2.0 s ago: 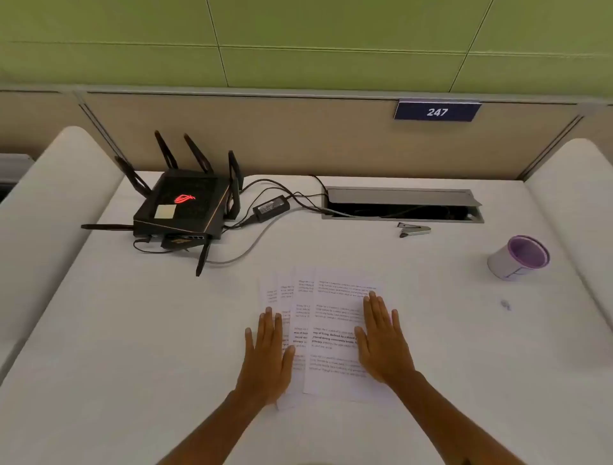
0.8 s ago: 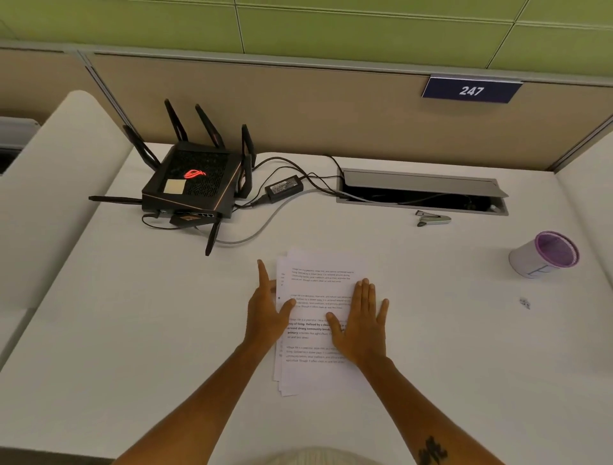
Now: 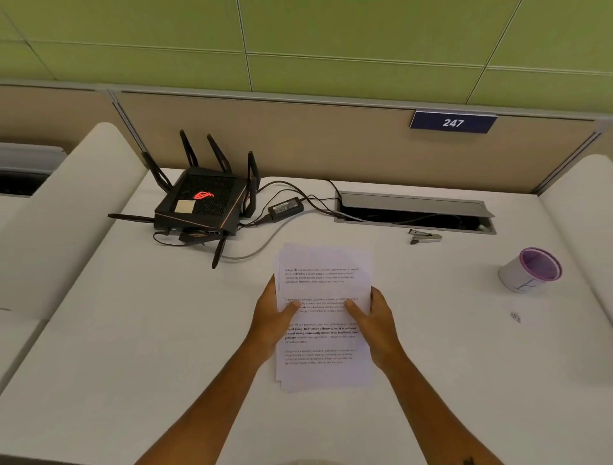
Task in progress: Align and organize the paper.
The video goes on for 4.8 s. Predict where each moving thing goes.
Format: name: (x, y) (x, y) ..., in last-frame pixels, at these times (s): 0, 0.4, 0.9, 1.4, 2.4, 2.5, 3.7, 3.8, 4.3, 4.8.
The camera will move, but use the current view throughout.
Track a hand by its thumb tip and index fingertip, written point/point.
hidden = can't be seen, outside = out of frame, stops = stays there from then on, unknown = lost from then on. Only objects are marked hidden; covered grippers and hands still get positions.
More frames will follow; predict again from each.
stack of printed white paper sheets: (324, 316) (328, 286) (328, 294) (325, 297) (327, 300) (328, 310) (326, 295) (330, 286) (328, 306) (328, 307)
left hand: (299, 299)/(291, 278) (297, 274)/(286, 259) (301, 291)/(280, 268) (296, 286)/(296, 279) (277, 301)/(268, 294) (280, 313)/(272, 304) (290, 293)/(249, 251) (296, 290)/(276, 256) (294, 303)/(290, 288) (291, 293)/(295, 285)
right hand: (347, 299)/(357, 288) (362, 286)/(371, 273) (357, 298)/(368, 279) (366, 280)/(407, 233) (375, 311)/(381, 302) (372, 324)/(380, 314) (368, 297)/(363, 288) (366, 294)/(364, 281) (357, 316)/(358, 306) (368, 296)/(401, 259)

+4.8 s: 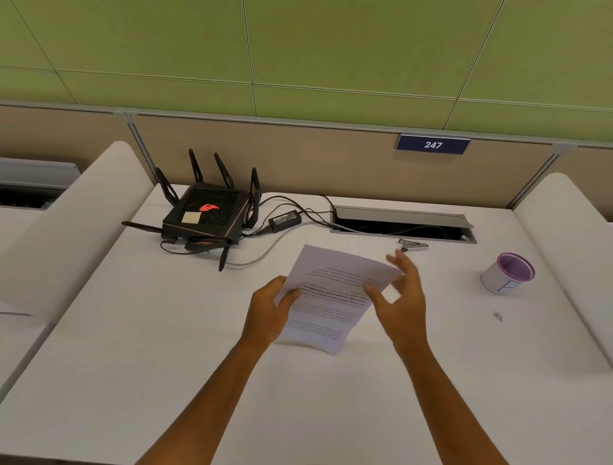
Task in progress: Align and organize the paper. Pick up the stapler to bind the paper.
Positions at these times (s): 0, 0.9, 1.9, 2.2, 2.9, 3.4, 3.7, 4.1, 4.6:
stack of printed white paper sheets: (329, 299) (328, 290) (328, 312) (341, 295) (337, 300) (329, 297) (321, 293) (327, 307) (327, 307)
left hand: (295, 287)/(298, 281) (275, 279)/(268, 270) (277, 310)/(273, 301) (275, 306)/(271, 300) (282, 281)/(285, 278) (283, 256)/(288, 258) (288, 244)/(293, 243) (314, 256)/(318, 255) (322, 262)/(324, 264)
right hand: (364, 287)/(392, 254) (379, 286)/(379, 276) (371, 322)/(374, 319) (375, 323)/(381, 314) (358, 346)/(369, 330) (375, 342)/(373, 340) (395, 302)/(399, 297) (404, 259)/(415, 239) (402, 250)/(404, 239)

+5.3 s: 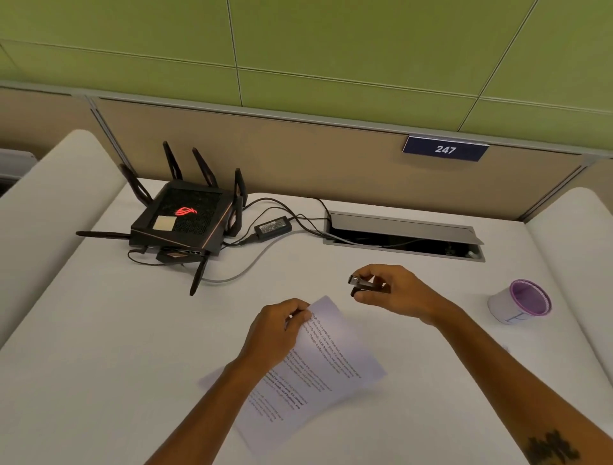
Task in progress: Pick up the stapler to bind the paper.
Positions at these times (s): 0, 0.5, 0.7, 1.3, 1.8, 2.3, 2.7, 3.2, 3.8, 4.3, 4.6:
stack of printed white paper sheets: (293, 376) (281, 412) (277, 420) (269, 432) (262, 444) (260, 449) (257, 449) (257, 444) (261, 432) (270, 422) (281, 413)
small silver stapler: (367, 285) (347, 322) (345, 329) (334, 348) (327, 358) (323, 366) (320, 369) (320, 372) (322, 366) (340, 319) (344, 355)
left hand: (306, 311)/(309, 317) (307, 338)/(309, 339) (302, 344)/(303, 347) (295, 355)/(297, 352) (293, 364)/(298, 362) (291, 370)/(295, 367) (304, 385)/(301, 359) (325, 398)/(314, 375) (315, 386)/(311, 364) (287, 363)/(285, 357) (272, 344)/(275, 332)
right hand: (354, 295)/(352, 281) (334, 340)/(328, 318) (330, 348)/(324, 324) (319, 370)/(313, 342) (313, 377)/(310, 351) (309, 386)/(308, 361) (308, 382)/(305, 362) (317, 382)/(305, 370) (317, 375)/(306, 364) (319, 342)/(318, 298) (321, 360)/(332, 327)

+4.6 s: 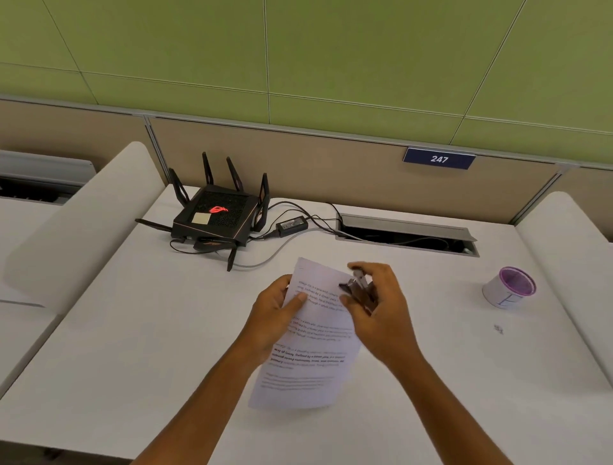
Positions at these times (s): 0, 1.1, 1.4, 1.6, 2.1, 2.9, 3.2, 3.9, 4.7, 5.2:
stack of printed white paper sheets: (312, 340) (324, 334) (319, 332) (316, 339) (316, 350) (328, 348) (327, 337) (347, 337) (329, 303) (323, 281)
small silver stapler: (361, 290) (374, 297) (391, 296) (390, 297) (387, 304) (394, 301) (386, 303) (395, 303) (383, 301) (362, 277)
left hand: (304, 290)/(307, 280) (333, 294)/(320, 261) (325, 289)/(308, 254) (337, 281)/(322, 246) (354, 257)/(348, 219) (376, 319)/(321, 258) (370, 332)/(336, 283) (324, 318)/(325, 292) (310, 296)/(305, 274) (306, 273)/(299, 252)
right hand: (344, 295)/(352, 267) (350, 284)/(343, 288) (361, 283)/(354, 283) (358, 286)/(350, 286) (356, 294)/(347, 299) (368, 287)/(362, 285) (362, 289)/(354, 285) (375, 296)/(379, 286) (362, 298)/(368, 297) (347, 277)/(353, 277)

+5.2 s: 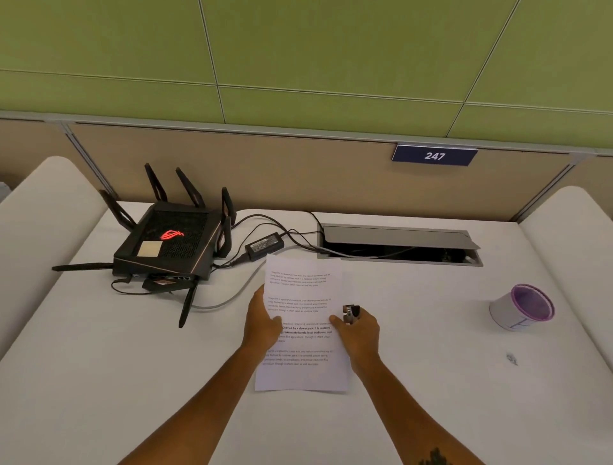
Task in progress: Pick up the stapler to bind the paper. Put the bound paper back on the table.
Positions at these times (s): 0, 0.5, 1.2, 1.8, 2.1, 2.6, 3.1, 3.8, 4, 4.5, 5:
small silver stapler: (351, 313) (348, 311) (346, 308) (376, 290) (410, 281) (416, 276) (422, 276) stops
left hand: (282, 313)/(273, 287) (280, 312)/(263, 286) (281, 307)/(266, 286) (278, 316)/(263, 294) (283, 330)/(269, 305) (290, 334)/(273, 312) (303, 319)/(282, 292) (301, 338)/(289, 300) (302, 350)/(291, 310) (361, 368)/(343, 328) (457, 377)/(437, 338)
right hand: (332, 315)/(339, 315) (334, 315)/(340, 313) (334, 311)/(341, 307) (370, 292)/(371, 289) (411, 288)/(408, 276) (423, 280)/(416, 265) (396, 300)/(412, 276) (382, 339)/(394, 310) (384, 348)/(399, 319) (446, 358)/(454, 328) (536, 370)/(542, 344)

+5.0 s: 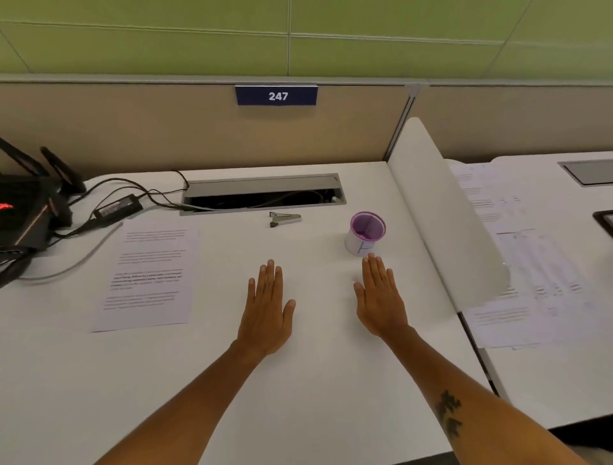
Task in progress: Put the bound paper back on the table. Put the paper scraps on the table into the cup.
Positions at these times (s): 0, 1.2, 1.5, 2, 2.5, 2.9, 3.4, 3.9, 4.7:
small bunch of paper scraps: hidden hidden hidden (348, 279) (364, 270) (374, 225) (372, 221) hidden hidden
left hand: (289, 300)/(276, 270) (292, 308)/(280, 283) stops
right hand: (359, 283)/(369, 260) (359, 284)/(348, 274) (358, 279)/(352, 276) (368, 289)/(356, 282) (366, 273)/(365, 265) (375, 226)/(376, 219) (375, 218)/(373, 216) (374, 228)/(374, 223) (343, 296)/(360, 276)

